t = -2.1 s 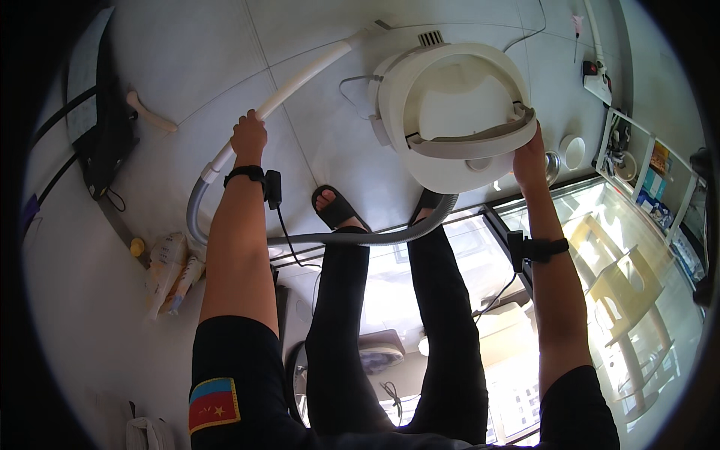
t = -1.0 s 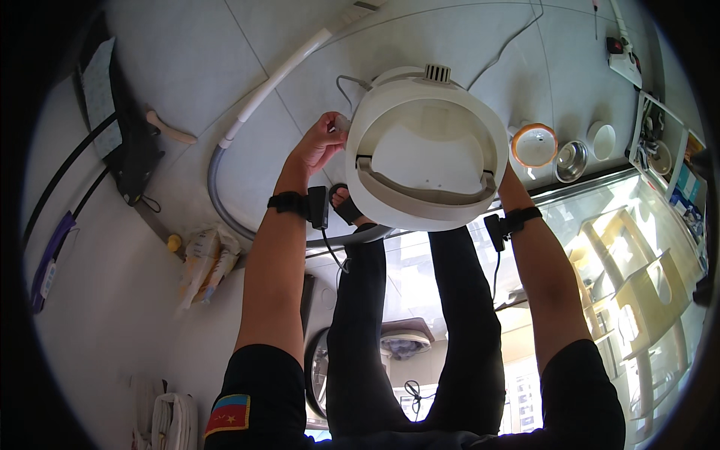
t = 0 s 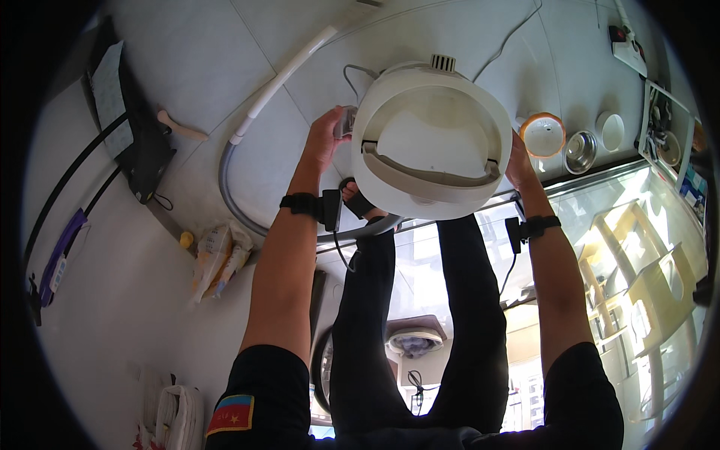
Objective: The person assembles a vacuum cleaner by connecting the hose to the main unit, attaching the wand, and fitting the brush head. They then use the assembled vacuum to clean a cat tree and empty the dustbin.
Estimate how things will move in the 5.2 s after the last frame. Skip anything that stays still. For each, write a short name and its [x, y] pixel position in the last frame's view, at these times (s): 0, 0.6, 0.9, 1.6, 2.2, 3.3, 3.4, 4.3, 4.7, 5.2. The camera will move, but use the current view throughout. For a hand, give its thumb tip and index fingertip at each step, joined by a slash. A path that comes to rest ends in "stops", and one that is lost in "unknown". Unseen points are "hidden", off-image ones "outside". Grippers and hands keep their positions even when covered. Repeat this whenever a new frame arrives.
white vacuum motor lid with handle and filter: [431, 142] [429, 150] [426, 168] [417, 227] [396, 228] [330, 178] [329, 177] [348, 180] [363, 182] [412, 158]
left hand: [337, 105]/[349, 106] [340, 175]/[341, 168] [356, 203]/[354, 189] [338, 229]/[349, 200] [292, 227]/[325, 209] [269, 249]/[281, 237] [269, 252]/[280, 239] [275, 250]/[278, 237] [285, 227]/[287, 216] [314, 205]/[313, 187]
right hand: [496, 138]/[489, 125] [436, 188]/[443, 161] [445, 199]/[451, 182] [413, 289]/[406, 273] [336, 319]/[330, 295] [267, 301]/[261, 283] [266, 299]/[261, 281] [267, 297]/[260, 282] [268, 282]/[269, 262] [332, 253]/[332, 231]

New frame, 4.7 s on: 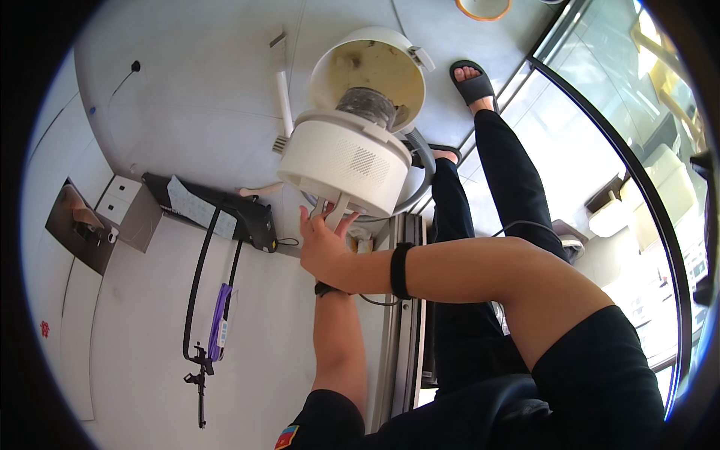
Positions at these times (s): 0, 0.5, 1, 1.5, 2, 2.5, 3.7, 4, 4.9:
white vacuum motor lid with handle and filter: [345, 162] [332, 139] [337, 116] [351, 104] [348, 104] [362, 104] stops
left hand: [325, 217]/[324, 210] [323, 197]/[323, 185] [307, 152]/[319, 142] [323, 142]/[329, 135] [309, 142]/[329, 135] [319, 126]/[326, 117] [301, 135]/[306, 129] [298, 133]/[303, 127] [311, 132]/[312, 123]
right hand: [325, 255]/[323, 243] [328, 221]/[320, 210] [356, 176]/[329, 174] [374, 160]/[345, 161] [377, 155]/[343, 153] [438, 39]/[429, 35] [416, 64]/[418, 41] [411, 65]/[413, 42] [409, 71]/[416, 45]

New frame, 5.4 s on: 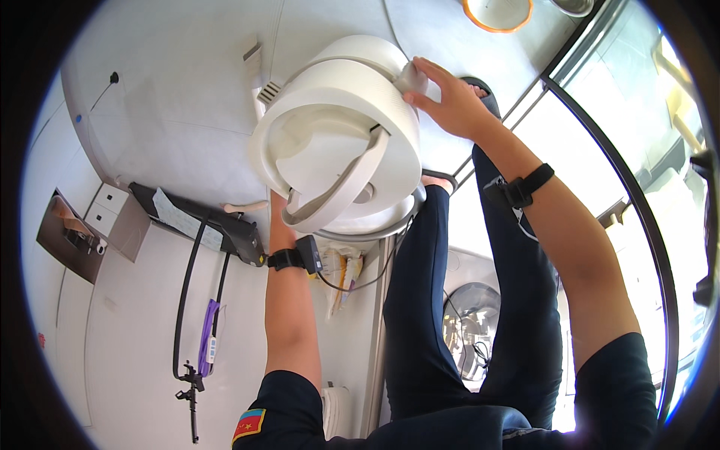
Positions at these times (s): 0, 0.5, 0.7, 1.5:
left hand: [293, 176]/[292, 163] [298, 161]/[298, 144] [304, 163]/[300, 131] [319, 154]/[310, 123]
right hand: [404, 100]/[418, 60] [431, 84]/[411, 60] [433, 73]/[427, 50] [467, 52]/[471, 55]

